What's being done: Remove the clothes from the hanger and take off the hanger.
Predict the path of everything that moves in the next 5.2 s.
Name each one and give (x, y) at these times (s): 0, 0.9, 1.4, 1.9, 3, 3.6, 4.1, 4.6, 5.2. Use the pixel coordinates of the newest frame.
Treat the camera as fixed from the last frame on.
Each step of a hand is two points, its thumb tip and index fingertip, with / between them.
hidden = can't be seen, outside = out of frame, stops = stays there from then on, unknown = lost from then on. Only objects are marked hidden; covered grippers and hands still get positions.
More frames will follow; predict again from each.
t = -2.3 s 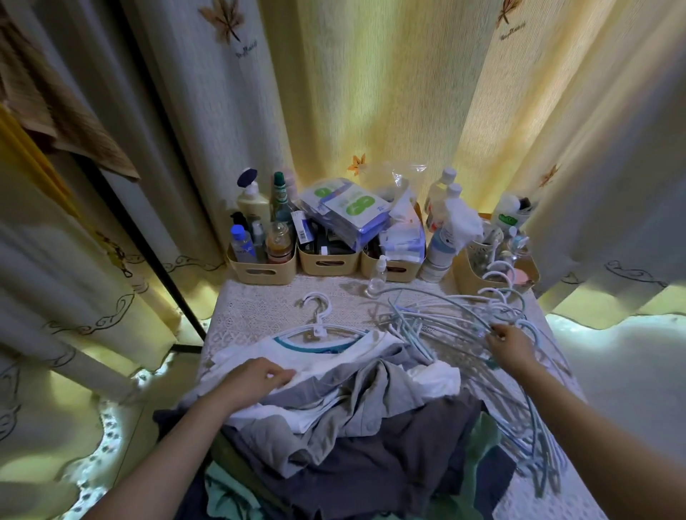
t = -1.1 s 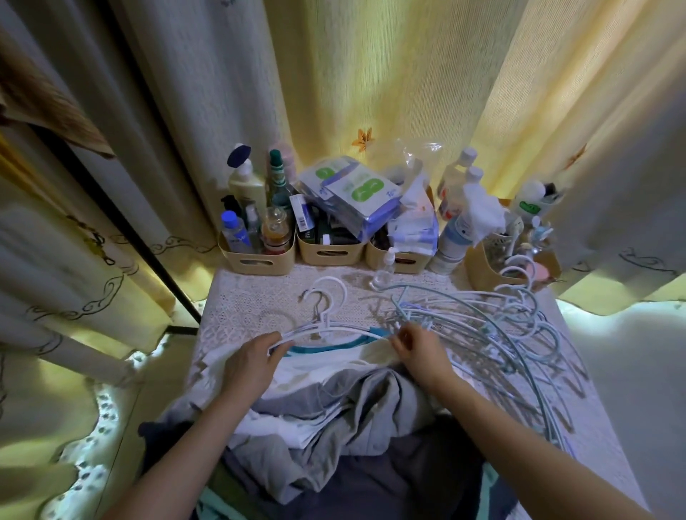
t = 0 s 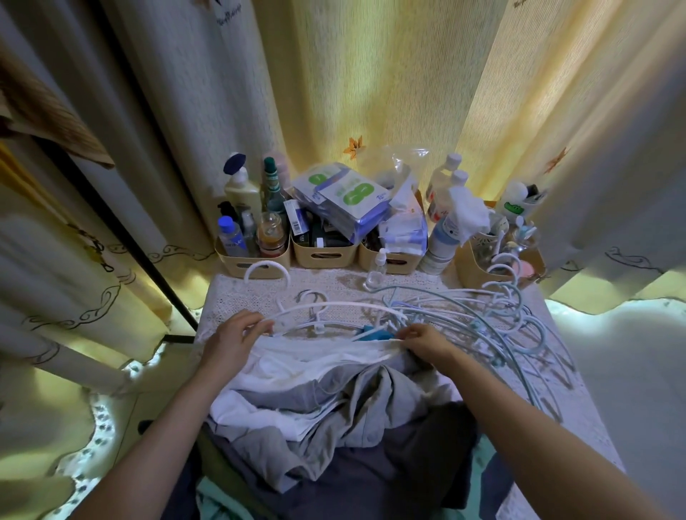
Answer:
white plastic hanger: (316, 309) (470, 332) (461, 323) hidden hidden hidden hidden hidden hidden
white plastic hanger: (318, 327) (318, 327) (318, 327) (323, 330) (328, 326) (339, 319) (469, 307) (470, 342) hidden
teal shirt: (373, 335) (373, 335) (303, 349) (313, 345) (338, 347) (331, 346) stops
white shirt: (316, 356) (329, 365) (365, 344) stops
left hand: (264, 324)/(270, 338) (296, 377)/(285, 387) (281, 346)/(265, 337) (318, 341)/(311, 343) (301, 328)/(300, 340) (317, 328)/(319, 335) (305, 340)/(310, 346) (319, 355)/(320, 360) (303, 349)/(301, 335)
right hand: (402, 343)/(396, 340) (496, 317)/(495, 340) (463, 308)/(475, 302) (358, 330)/(359, 341) (423, 345)/(411, 348) (350, 321)/(349, 312) (500, 298)/(490, 307) (487, 372)/(510, 347) (492, 335)/(511, 302)

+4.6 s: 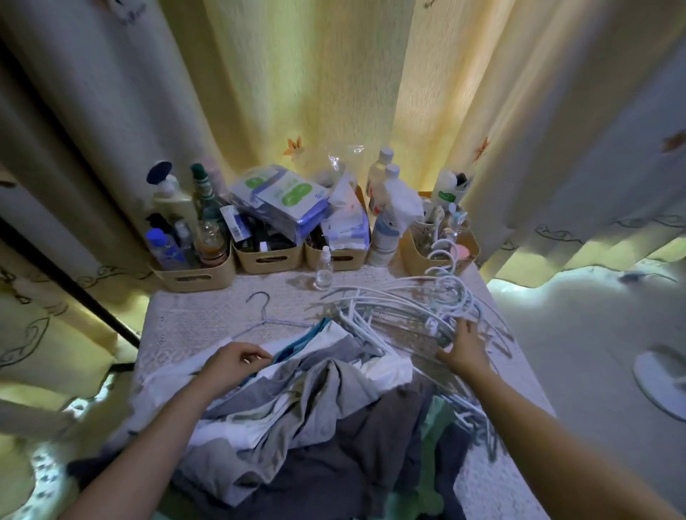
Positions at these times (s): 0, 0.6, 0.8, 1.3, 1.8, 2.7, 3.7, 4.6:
thin wire hanger with metal hook: (265, 321) (265, 321) (265, 321) (268, 316) (247, 320) (258, 326) (254, 335) (271, 312)
bunch of pale blue and white hangers: (434, 338) (424, 318) (424, 327) (438, 324) stops
teal shirt: (292, 347) (292, 347) (292, 347) (292, 347) (272, 355) (276, 350) stops
left hand: (270, 361)/(271, 365) (254, 357)/(251, 344) (235, 354)/(211, 334) (223, 340)/(217, 348) (193, 352)/(190, 364) (255, 331)/(256, 330) (251, 321)/(248, 343) (255, 305)/(258, 318)
right hand: (435, 353)/(453, 326) (437, 318)/(451, 284) (431, 329)/(449, 294) (361, 303)/(360, 295) (330, 330)/(329, 329) (314, 330)/(319, 342) (317, 336)/(317, 338) (349, 297)/(346, 282)

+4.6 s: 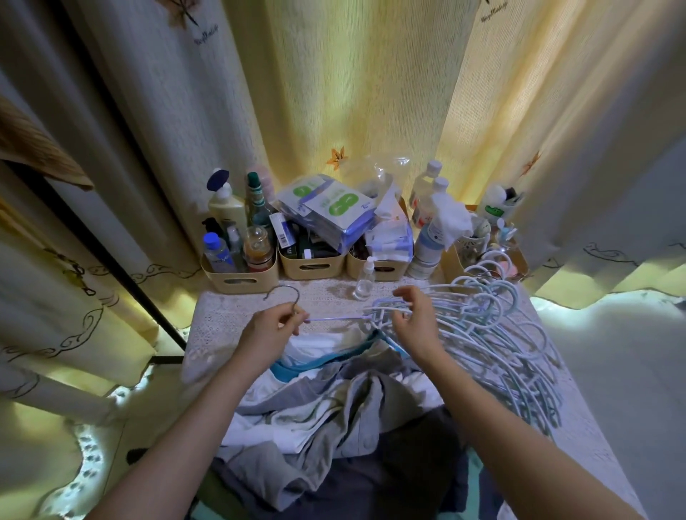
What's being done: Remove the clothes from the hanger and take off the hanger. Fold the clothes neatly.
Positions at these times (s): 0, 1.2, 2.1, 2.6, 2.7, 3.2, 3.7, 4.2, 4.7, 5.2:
green T-shirt: hidden outside (336, 478) (330, 459) (326, 452) (348, 443) hidden hidden hidden hidden
dark gray collared shirt: (381, 466) (370, 498) (314, 328) (305, 364) stops
light gray garment: (338, 423) (350, 408) hidden hidden hidden hidden hidden hidden hidden hidden
left hand: (303, 313)/(306, 326) (267, 512)/(279, 410) (199, 350)/(192, 358) (253, 414)/(283, 385) (270, 410)/(278, 403) (218, 346)/(223, 346) unknown
right hand: (394, 310)/(392, 294) (446, 444)/(413, 363) (385, 309)/(394, 307) (386, 357)/(367, 326) (379, 360)/(355, 329) (400, 279)/(394, 290) outside (650, 21)/(599, 75) (314, 315)/(309, 318) (346, 405)/(320, 397)

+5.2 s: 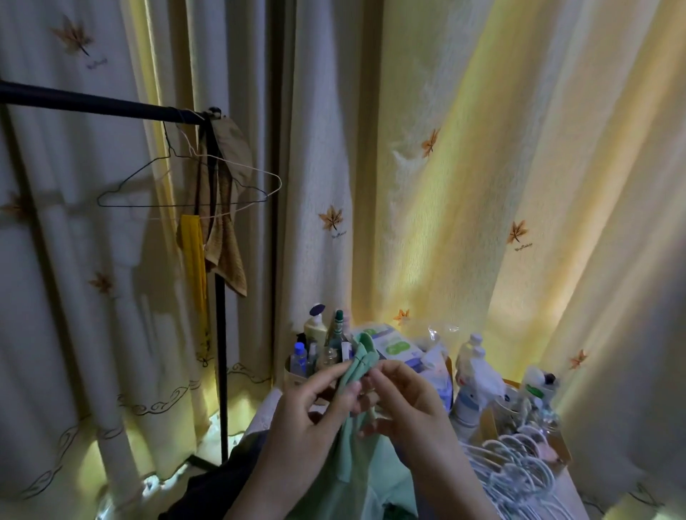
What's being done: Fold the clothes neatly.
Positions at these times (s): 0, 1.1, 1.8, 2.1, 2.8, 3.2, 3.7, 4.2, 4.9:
green T-shirt: (359, 456) (428, 323) (427, 324) (408, 314) (385, 363) (370, 327) (392, 436) (345, 518) outside
left hand: (362, 386)/(372, 359) (405, 361)/(393, 326) (333, 252)/(307, 257) (288, 234)/(312, 237) (350, 352)/(352, 318) (338, 292)/(333, 285) (330, 487)/(339, 465) outside outside
right hand: (368, 373)/(360, 377) (442, 200)/(442, 192) (494, 192)/(491, 199) (500, 176)/(488, 188) (460, 211)/(457, 221) (434, 170)/(439, 171) (391, 330)/(395, 333) (395, 495)/(405, 488) outside

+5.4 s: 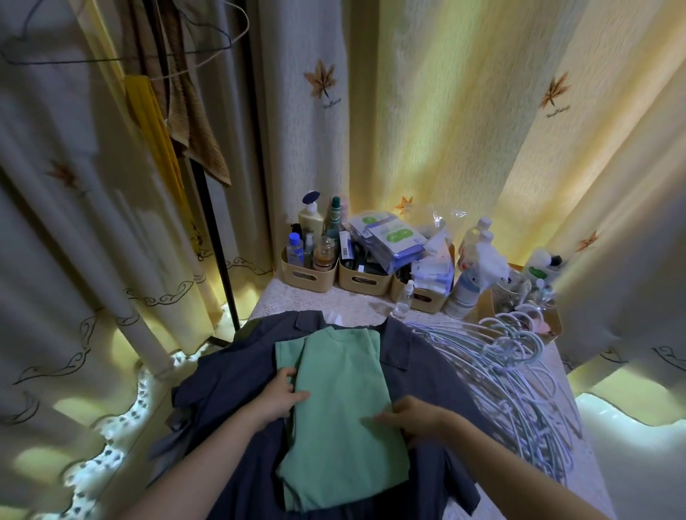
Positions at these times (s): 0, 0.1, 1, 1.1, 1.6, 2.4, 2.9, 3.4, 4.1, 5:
green T-shirt: (340, 418) (339, 419) (337, 419) (336, 419) (351, 401) (344, 404) (342, 318) (346, 296) (344, 291) (344, 291)
dark gray collared shirt: (257, 397) (257, 397) (257, 397) (257, 397) (257, 397) (257, 397) (257, 397) (257, 397) (338, 362) (347, 393)
left hand: (309, 393)/(299, 374) (313, 402)/(302, 386) (308, 415)/(296, 395) (321, 430)/(314, 413) (307, 372)/(290, 370) (310, 401)/(293, 405) (308, 316)/(317, 324) (322, 299)/(320, 294) (316, 325)/(311, 323) (257, 299)/(244, 301)
right hand: (370, 421)/(383, 436) (373, 462)/(380, 464) (393, 496)/(359, 444) (389, 474)/(364, 445) (384, 360)/(392, 375) (361, 390)/(372, 388) (365, 315)/(367, 307) (373, 299)/(383, 291) (395, 341)/(412, 343) (420, 319)/(425, 312)

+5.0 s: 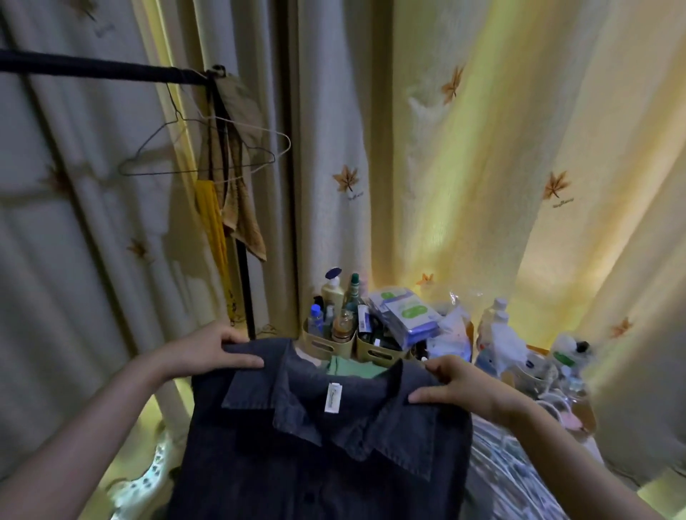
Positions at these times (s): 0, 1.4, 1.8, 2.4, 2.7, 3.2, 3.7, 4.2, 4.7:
dark gray collared shirt: (322, 456) (351, 331) (346, 380) (352, 405) (378, 346) (425, 273) (433, 265) (459, 248) (437, 248)
left hand: (264, 363)/(255, 365) (312, 202)/(326, 202) (317, 281)/(314, 272) (337, 340)/(354, 322) (342, 252)/(334, 212) (328, 148)/(342, 161) (409, 160)/(375, 129) (333, 178)/(338, 176) (316, 208)/(324, 205)
right hand: (405, 395)/(419, 390) (327, 188)/(337, 201) (332, 280)/(318, 279) (354, 368)/(358, 300) (400, 207)/(402, 204) (404, 97)/(432, 76) (416, 32)/(443, 17) (561, 10)/(562, 4) (538, 38)/(543, 28)

